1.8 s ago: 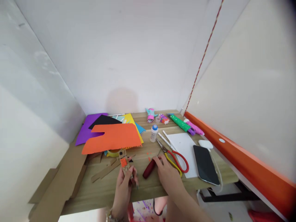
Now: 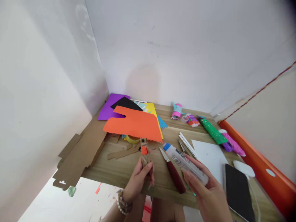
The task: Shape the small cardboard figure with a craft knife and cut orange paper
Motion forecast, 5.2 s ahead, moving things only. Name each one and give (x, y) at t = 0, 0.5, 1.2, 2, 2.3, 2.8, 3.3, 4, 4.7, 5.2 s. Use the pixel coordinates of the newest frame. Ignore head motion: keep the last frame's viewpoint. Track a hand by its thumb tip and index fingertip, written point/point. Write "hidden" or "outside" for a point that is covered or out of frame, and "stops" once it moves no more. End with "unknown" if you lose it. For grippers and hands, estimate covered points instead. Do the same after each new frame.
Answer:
glue bottle with blue cap: (185, 163) (167, 168) (164, 165) (165, 163) (164, 162) (164, 163) (165, 163) (167, 164) (169, 168) (168, 173)
left hand: (152, 163)/(151, 156) (155, 164)/(147, 151) (154, 164)/(150, 154) (155, 166)/(151, 154) stops
right hand: (183, 170)/(184, 159) (167, 167)/(173, 157) (162, 163)/(168, 160) (165, 160)/(171, 162) (163, 161)/(171, 163) (164, 161)/(171, 163) (165, 161)/(172, 164) (163, 162)/(171, 164) (166, 167)/(174, 166) (165, 173)/(174, 171)

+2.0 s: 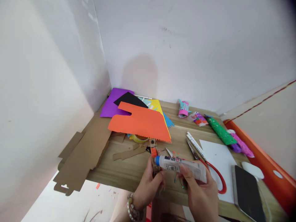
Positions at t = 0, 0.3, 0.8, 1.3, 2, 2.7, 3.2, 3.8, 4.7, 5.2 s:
glue bottle with blue cap: (181, 167) (181, 167) (181, 168) (182, 168) (185, 169) (190, 175) (190, 181) (182, 192) (201, 174) (192, 155)
right hand: (180, 164)/(183, 165) (178, 165)/(184, 167) (179, 165)/(185, 167) (180, 165)/(186, 168) (178, 167)/(185, 168) (184, 174)/(192, 171) (184, 180)/(191, 176) (175, 190)/(181, 188) (194, 171)/(207, 171) (185, 151)/(194, 152)

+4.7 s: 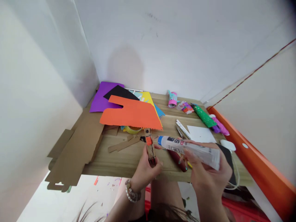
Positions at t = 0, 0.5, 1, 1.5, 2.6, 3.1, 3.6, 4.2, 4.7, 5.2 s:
small cardboard figure with orange patch: (149, 142) (149, 143) (149, 142) (149, 142) (148, 142) (147, 142) (149, 146) (150, 144) (151, 145) (153, 154)
glue bottle with blue cap: (188, 150) (180, 135) (199, 120) (198, 146) (189, 141) (199, 144) (236, 163) (216, 125) (213, 127) (215, 127)
left hand: (165, 162)/(157, 149) (165, 162)/(159, 149) (164, 162)/(157, 145) (164, 161)/(156, 144) (161, 152)/(155, 145) (159, 151)/(154, 144) (158, 155)/(153, 140) (160, 155)/(154, 142) (160, 156)/(155, 141) (159, 161)/(159, 153)
right hand: (183, 149)/(193, 147) (175, 133)/(183, 133) (189, 116)/(204, 119) (190, 139)/(200, 139) (207, 137)/(193, 136) (203, 149)/(189, 144) (202, 158)/(199, 152) (198, 125)/(201, 126) (196, 128)/(199, 130) (203, 136)/(208, 133)

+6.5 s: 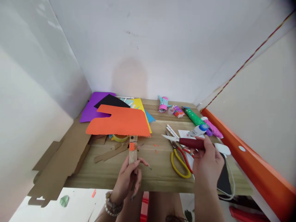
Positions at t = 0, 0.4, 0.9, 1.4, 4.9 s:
small cardboard figure with orange patch: (133, 149) (136, 148) (137, 149) (142, 150) (139, 150)
red-handled craft knife: (171, 151) (173, 141) (174, 141) (180, 156) (177, 168)
left hand: (140, 159)/(140, 149) (142, 159)/(141, 156) (143, 160)/(141, 157) (149, 161)/(143, 152) (147, 159)/(141, 154)

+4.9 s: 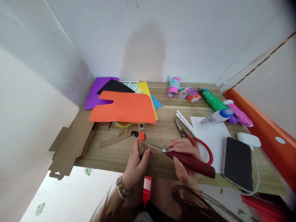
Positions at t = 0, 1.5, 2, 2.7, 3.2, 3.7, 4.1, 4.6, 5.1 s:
red-handled craft knife: (183, 160) (192, 146) (180, 144) stops
left hand: (150, 147)/(145, 141) (151, 147)/(147, 145) (150, 148)/(147, 145) (149, 148)/(146, 142) (150, 149)/(147, 145) (150, 148)/(148, 144) (150, 148)/(147, 143) (150, 148)/(147, 143) (151, 148)/(149, 148)
right hand: (172, 155)/(174, 152) (191, 139)/(185, 142) (177, 141)/(174, 141) (173, 143)/(172, 143) stops

